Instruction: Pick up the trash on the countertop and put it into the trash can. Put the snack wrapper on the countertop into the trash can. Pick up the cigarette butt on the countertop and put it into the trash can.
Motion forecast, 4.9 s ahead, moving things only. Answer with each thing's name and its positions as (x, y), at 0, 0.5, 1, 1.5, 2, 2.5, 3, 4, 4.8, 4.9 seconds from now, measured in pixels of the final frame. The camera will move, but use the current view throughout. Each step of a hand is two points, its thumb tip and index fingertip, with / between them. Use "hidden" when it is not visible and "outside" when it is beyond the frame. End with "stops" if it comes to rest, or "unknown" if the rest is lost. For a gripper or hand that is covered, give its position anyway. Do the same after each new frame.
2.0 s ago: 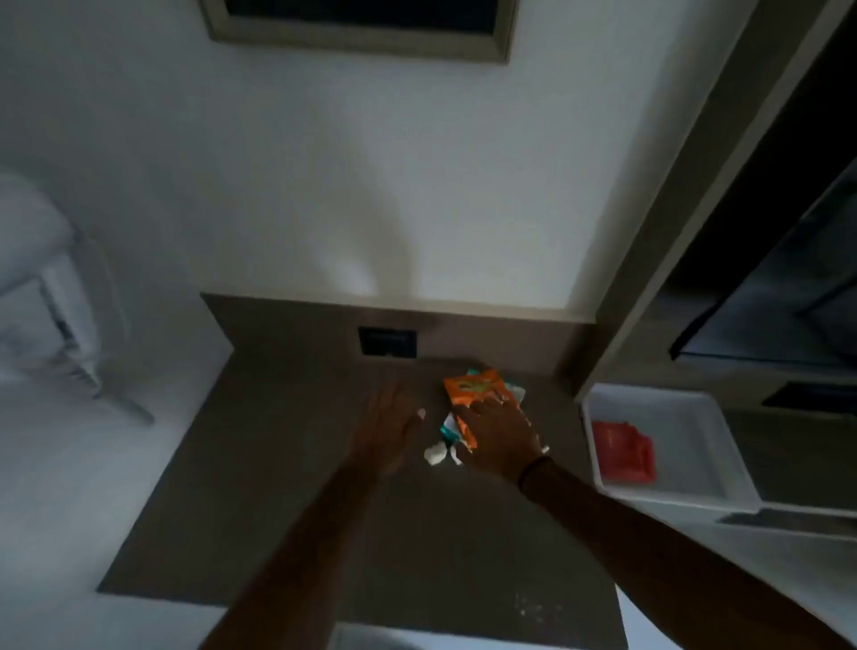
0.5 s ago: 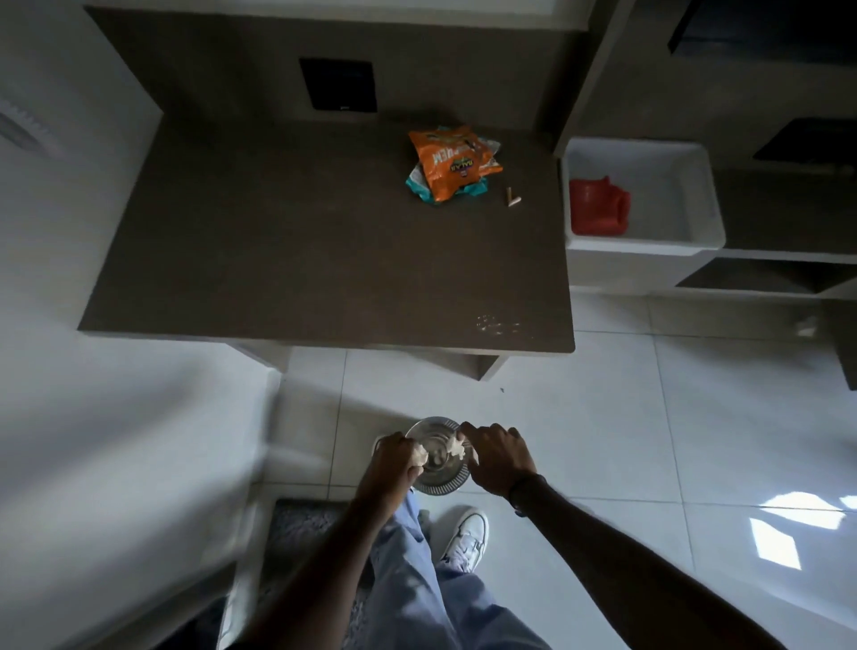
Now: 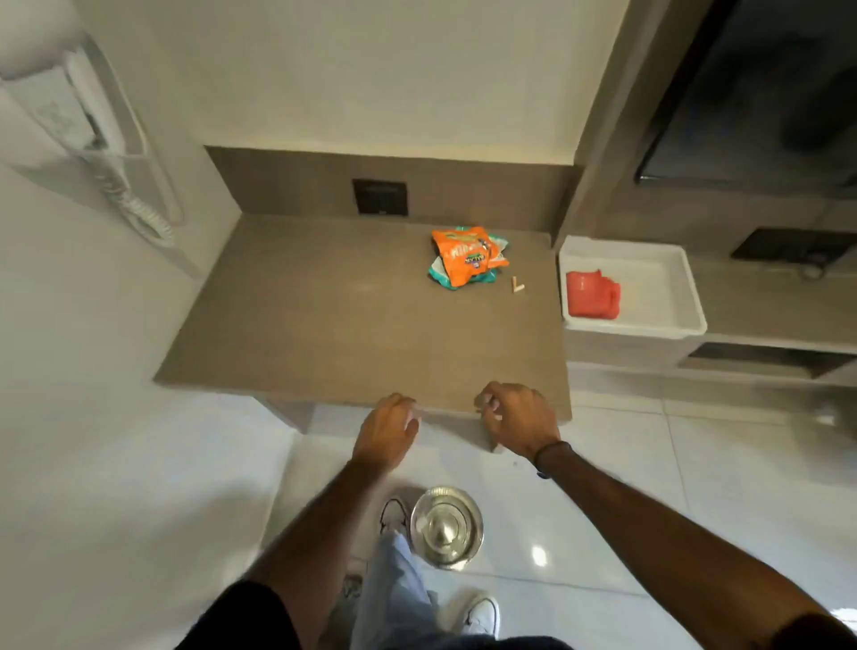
orange and teal snack wrappers: (467, 256) (467, 256) (458, 274) (455, 332) (461, 479) (448, 531) stops
cigarette butt: (514, 281) (514, 281) (514, 281) (514, 281) (514, 281) (514, 281) (514, 281) (514, 281) (478, 309) (457, 359)
cigarette butt: (518, 288) (518, 288) (518, 288) (518, 288) (518, 288) (518, 288) (518, 288) (518, 288) (526, 321) (513, 357)
left hand: (414, 417)/(414, 405) (429, 258)/(412, 261) (436, 255)/(434, 258) (421, 329)/(426, 325) (425, 491)/(423, 477) (419, 525)/(419, 516) (420, 522)/(423, 495) (487, 285)/(494, 274) (467, 310)/(473, 314) (450, 350)/(458, 352)
right hand: (491, 410)/(486, 407) (476, 251)/(499, 263) (459, 252)/(468, 263) (466, 332)/(471, 330) (486, 498)/(494, 491) (469, 526)/(466, 514) (479, 526)/(477, 514) (527, 292)/(533, 290) (523, 324)/(527, 327) (514, 354)/(515, 356)

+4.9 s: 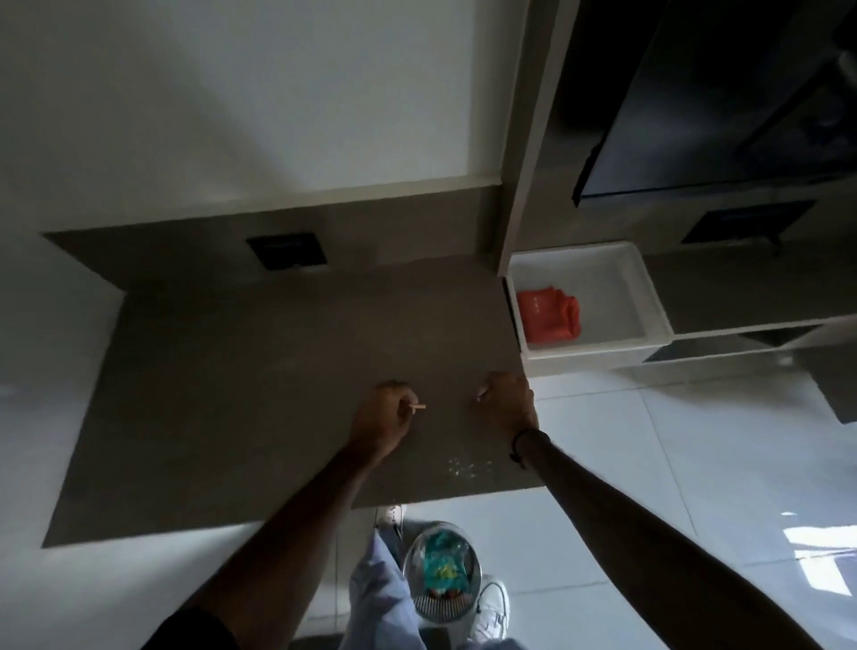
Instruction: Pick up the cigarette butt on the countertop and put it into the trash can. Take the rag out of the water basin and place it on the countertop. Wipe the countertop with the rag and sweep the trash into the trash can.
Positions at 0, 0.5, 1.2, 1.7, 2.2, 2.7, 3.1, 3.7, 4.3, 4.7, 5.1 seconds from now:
cigarette butt: (418, 406) (406, 522) hidden hidden hidden hidden hidden hidden hidden hidden hidden
folded red rag: (548, 315) (548, 315) (548, 315) (548, 315) (560, 304) (518, 328) (488, 360) stops
round metal trash can: (442, 572) (442, 572) (442, 572) (442, 572) (442, 572) (442, 572) (442, 572) (442, 572) (435, 553) (428, 594) (412, 573)
left hand: (411, 396)/(419, 396) (400, 525)/(407, 516) (439, 414)/(443, 415) (547, 298)/(542, 296) (564, 292)/(555, 282) (493, 330)/(502, 313) (454, 390)/(463, 381) (401, 537)/(405, 526) (407, 563)/(402, 551) (383, 602)/(380, 589) (365, 571)/(359, 568)
right hand: (479, 394)/(481, 394) (450, 517)/(451, 510) (534, 417)/(527, 421) (590, 301)/(605, 304) (567, 304)/(578, 306) (518, 337)/(532, 335) (499, 387)/(520, 383) (471, 550)/(479, 549) (469, 569)/(464, 568) (481, 622)/(475, 616) (472, 542)/(476, 517)

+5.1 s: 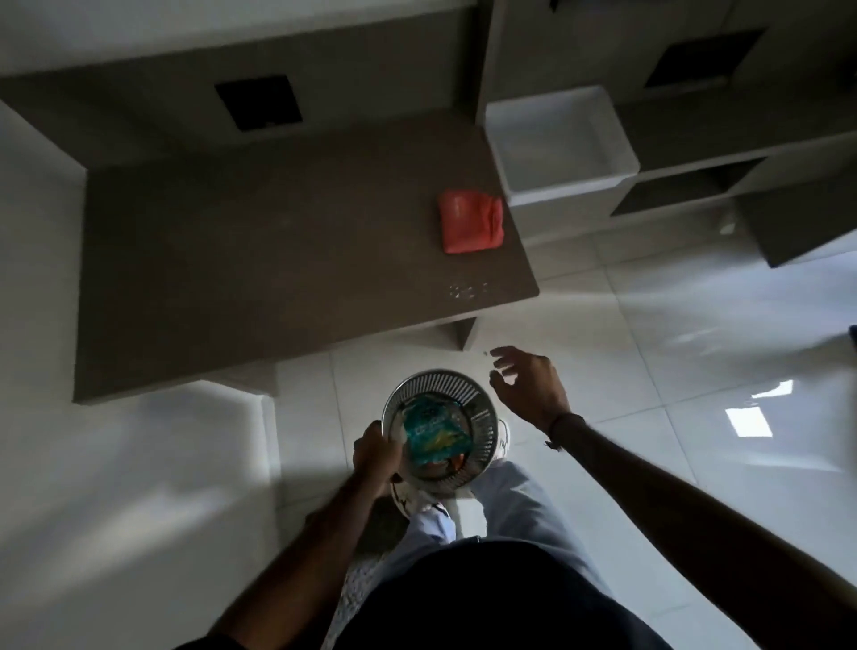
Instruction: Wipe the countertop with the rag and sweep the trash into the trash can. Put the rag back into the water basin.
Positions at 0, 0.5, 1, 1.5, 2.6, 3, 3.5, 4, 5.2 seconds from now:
folded red rag: (470, 221) (467, 220) (488, 281) (406, 371) (446, 282) (446, 282) (446, 282) (446, 282) (532, 149)
round metal trash can: (439, 429) (424, 404) (421, 383) (416, 386) (422, 388) (432, 418) (441, 431) (439, 445) hidden
left hand: (398, 433)/(390, 435) (393, 414)/(383, 416) (390, 393)/(382, 395) (383, 385)/(377, 394) (383, 404)/(379, 397) (403, 431)/(401, 427) (425, 457)/(423, 448) (416, 384)/(419, 372) (527, 153)/(517, 139)
right hand: (493, 376)/(491, 357) (464, 253)/(457, 215) (493, 310)/(483, 281) (406, 355)/(395, 350) (464, 378)/(463, 370) (466, 413)/(462, 410) (472, 437)/(471, 427) (473, 362)/(462, 358) (550, 146)/(558, 129)

